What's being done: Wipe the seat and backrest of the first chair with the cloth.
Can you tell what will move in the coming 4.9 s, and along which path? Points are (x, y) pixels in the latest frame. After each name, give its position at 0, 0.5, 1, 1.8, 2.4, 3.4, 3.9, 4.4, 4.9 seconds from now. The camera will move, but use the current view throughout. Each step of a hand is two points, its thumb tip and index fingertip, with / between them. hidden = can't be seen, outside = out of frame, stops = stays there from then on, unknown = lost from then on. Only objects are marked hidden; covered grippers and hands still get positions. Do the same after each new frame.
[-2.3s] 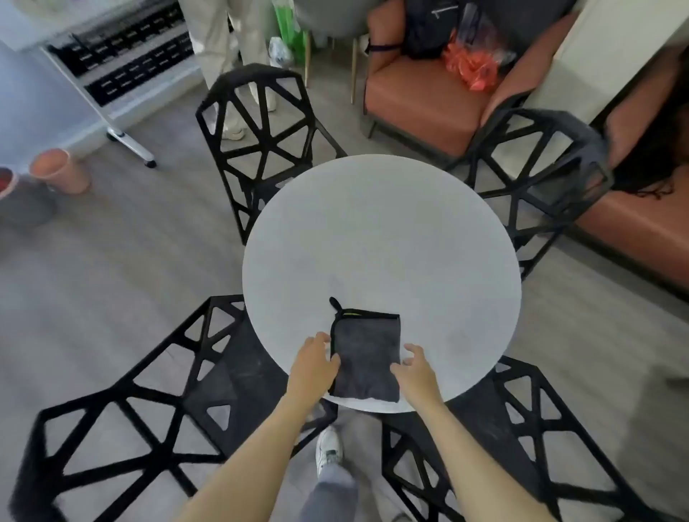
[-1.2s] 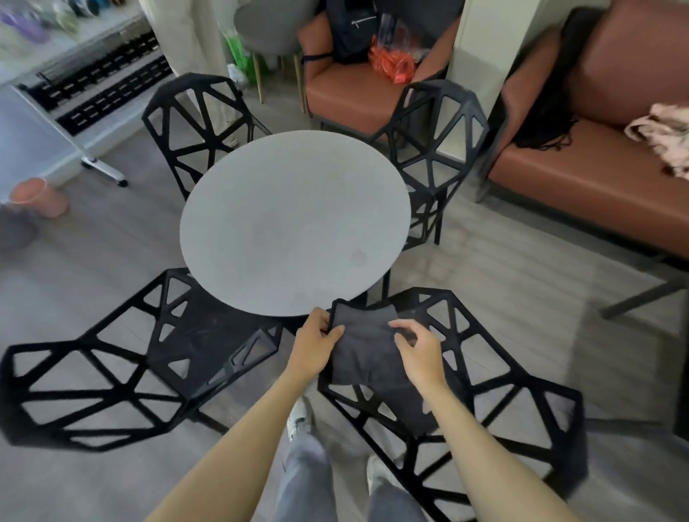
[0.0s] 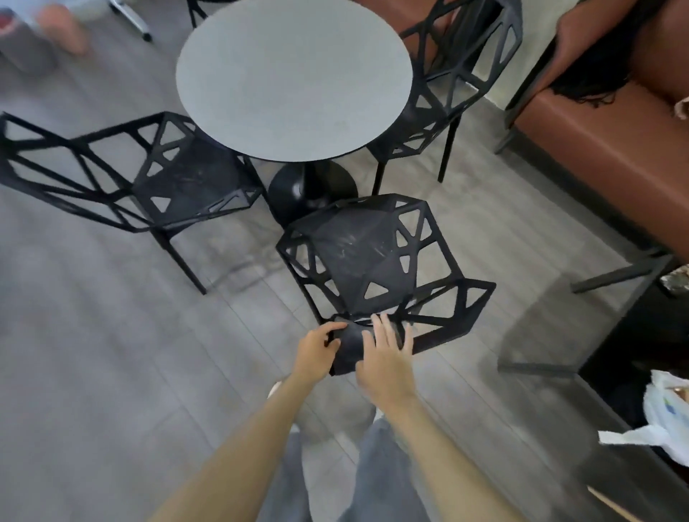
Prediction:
dark grey cloth: (355, 344) (382, 350) (401, 351) (479, 302) (482, 295) (471, 285) (476, 308) (474, 288) (459, 320)
left hand: (333, 345)/(346, 328) (332, 338)/(343, 344) (345, 329)/(335, 327) (355, 323)/(331, 336) (352, 329)/(333, 332) (372, 320)/(349, 332) (371, 321)/(350, 333) stops
right hand: (368, 366)/(369, 342) (382, 356)/(379, 342) (396, 358)/(392, 340) (481, 289)/(480, 301) (477, 290)/(472, 293) (464, 278)/(457, 284) (468, 304)/(460, 309) (466, 282)/(461, 288) (453, 310)/(446, 319)

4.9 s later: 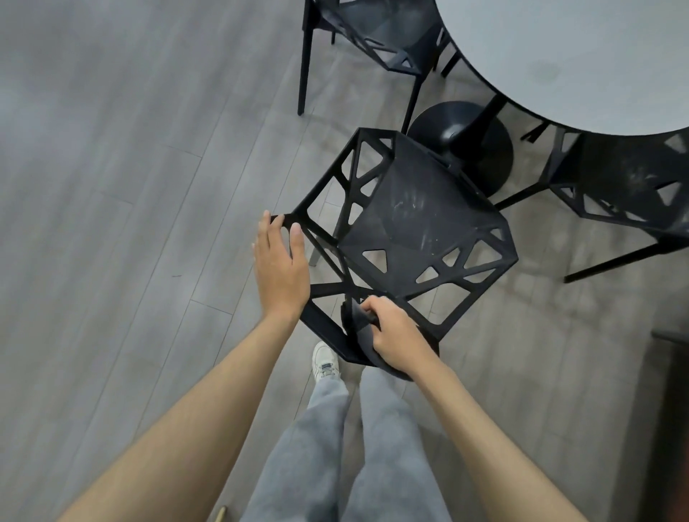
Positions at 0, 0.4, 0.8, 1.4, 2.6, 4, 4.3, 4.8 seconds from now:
dark grey cloth: (366, 336) (356, 301) (360, 325) (341, 291) (317, 290) (303, 263) (277, 215) (336, 261)
left hand: (294, 226)/(284, 216) (295, 225)/(283, 215) (299, 224)/(286, 216) (284, 226)/(276, 209) (266, 229)/(261, 217) (272, 226)/(243, 209) (279, 223)/(252, 208) (288, 221)/(262, 210)
right hand: (376, 325)/(359, 320) (361, 290)/(356, 288) (364, 319)/(359, 316) (343, 283)/(334, 278) (319, 294)/(305, 278) (314, 274)/(298, 265) (286, 226)/(278, 213) (347, 260)/(338, 255)

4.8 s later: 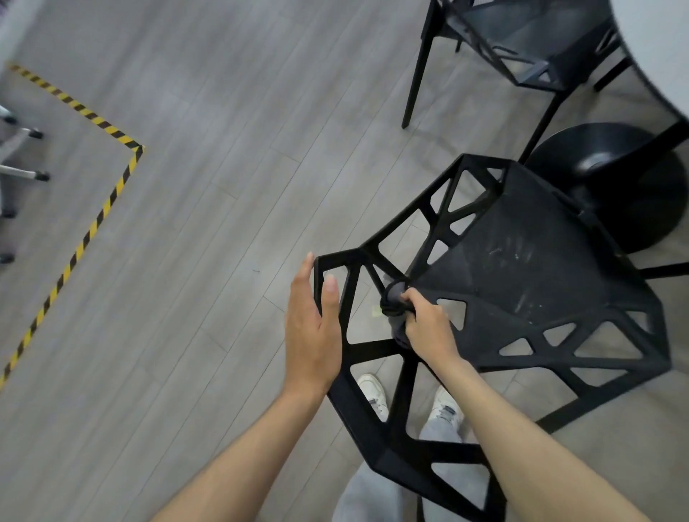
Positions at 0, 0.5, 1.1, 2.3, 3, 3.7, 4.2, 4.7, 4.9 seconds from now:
dark grey cloth: (397, 312) (400, 322) (416, 353) (427, 348) (427, 339) (451, 350) (405, 295) (418, 322) (412, 290)
left hand: (331, 278)/(313, 251) (331, 279)/(314, 255) (329, 278)/(309, 254) (334, 278)/(321, 254) (338, 279)/(322, 255) (348, 281)/(322, 252) stops
right hand: (411, 313)/(400, 304) (410, 324)/(403, 315) (422, 351)/(416, 342) (426, 354)/(422, 344) (433, 346)/(430, 339) (458, 354)/(454, 349) (415, 299)/(408, 295) (424, 324)/(415, 321) (418, 293)/(412, 294)

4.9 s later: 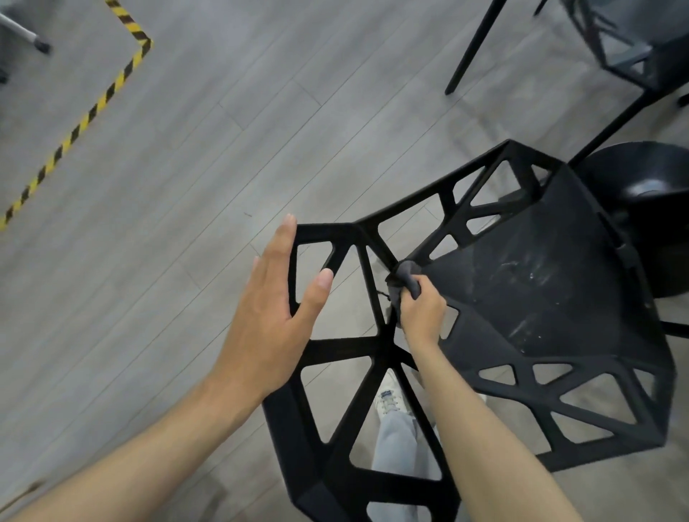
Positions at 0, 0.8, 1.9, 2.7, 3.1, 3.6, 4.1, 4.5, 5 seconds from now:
dark grey cloth: (404, 284) (389, 260) (447, 377) (489, 494) (452, 444) (450, 429) (434, 389) (483, 469) (475, 482)
left hand: (326, 272)/(292, 215) (325, 273)/(293, 216) (318, 266)/(298, 222) (388, 432)/(367, 393) (386, 430)/(361, 397) (390, 431)/(366, 400) (388, 433)/(366, 404) stops
right hand: (410, 289)/(402, 288) (394, 268)/(388, 256) (455, 373)/(442, 359) (513, 478)/(511, 500) (477, 448)/(461, 434) (458, 426)/(464, 423) (443, 399)/(448, 387) (504, 479)/(489, 463) (471, 492)/(466, 479)

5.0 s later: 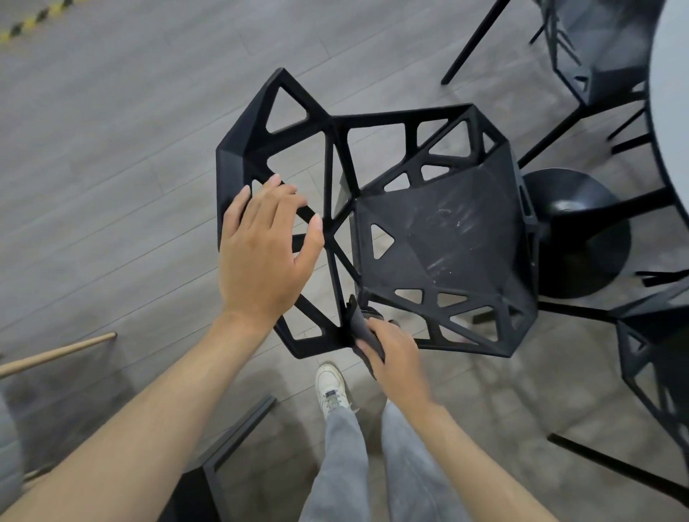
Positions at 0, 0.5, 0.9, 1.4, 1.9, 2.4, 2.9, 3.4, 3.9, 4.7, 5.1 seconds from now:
dark grey cloth: (365, 335) (411, 329) (447, 333) (396, 323) (448, 353) (435, 377) (391, 331) (401, 333) (354, 283) (378, 305) (437, 339)
left hand: (307, 213)/(298, 205) (309, 214)/(298, 204) (312, 213)/(300, 204) (313, 215)/(295, 199) (285, 213)/(272, 188) (337, 308)/(327, 301) (338, 304)/(324, 287) (316, 312)/(318, 271) (318, 309)/(317, 263) (317, 310)/(324, 262) (362, 313)/(356, 301)
right hand: (360, 341)/(358, 332) (412, 336)/(416, 337) (457, 350)/(460, 330) (399, 327)/(407, 332) (450, 363)/(459, 362) (434, 382)/(448, 392) (396, 334)/(395, 332) (400, 340)/(400, 327) (353, 304)/(340, 292) (380, 327)/(372, 307) (439, 347)/(440, 332)

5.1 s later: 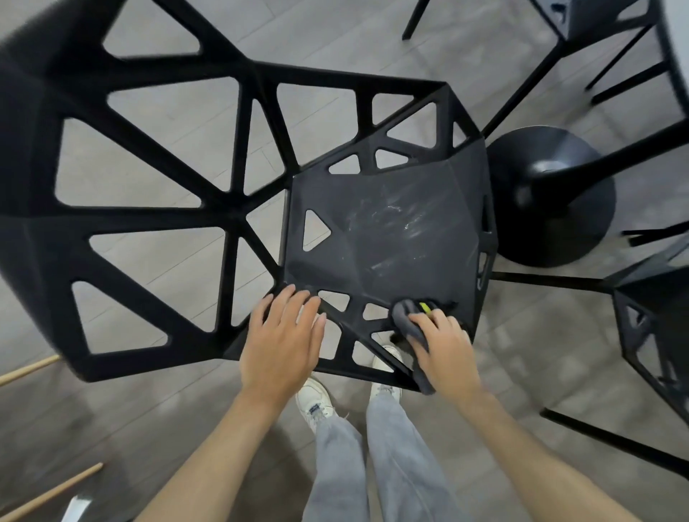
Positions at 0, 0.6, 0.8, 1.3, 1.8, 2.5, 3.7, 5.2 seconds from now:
dark grey cloth: (412, 332) (422, 321) (417, 354) (347, 293) (427, 385) (388, 379) (436, 294) (380, 312)
left hand: (315, 314)/(308, 300) (313, 315)/(304, 303) (314, 317)/(305, 303) (314, 318)/(304, 303) (315, 318)/(305, 303) (315, 317)/(306, 304) (313, 320)/(306, 305) (252, 264)/(238, 245)
right hand: (415, 341)/(415, 324) (424, 339)/(421, 320) (412, 364)/(417, 348) (347, 302)/(350, 286) (423, 381)/(429, 371) (388, 366)/(396, 355) (438, 292)/(447, 283) (378, 319)/(380, 290)

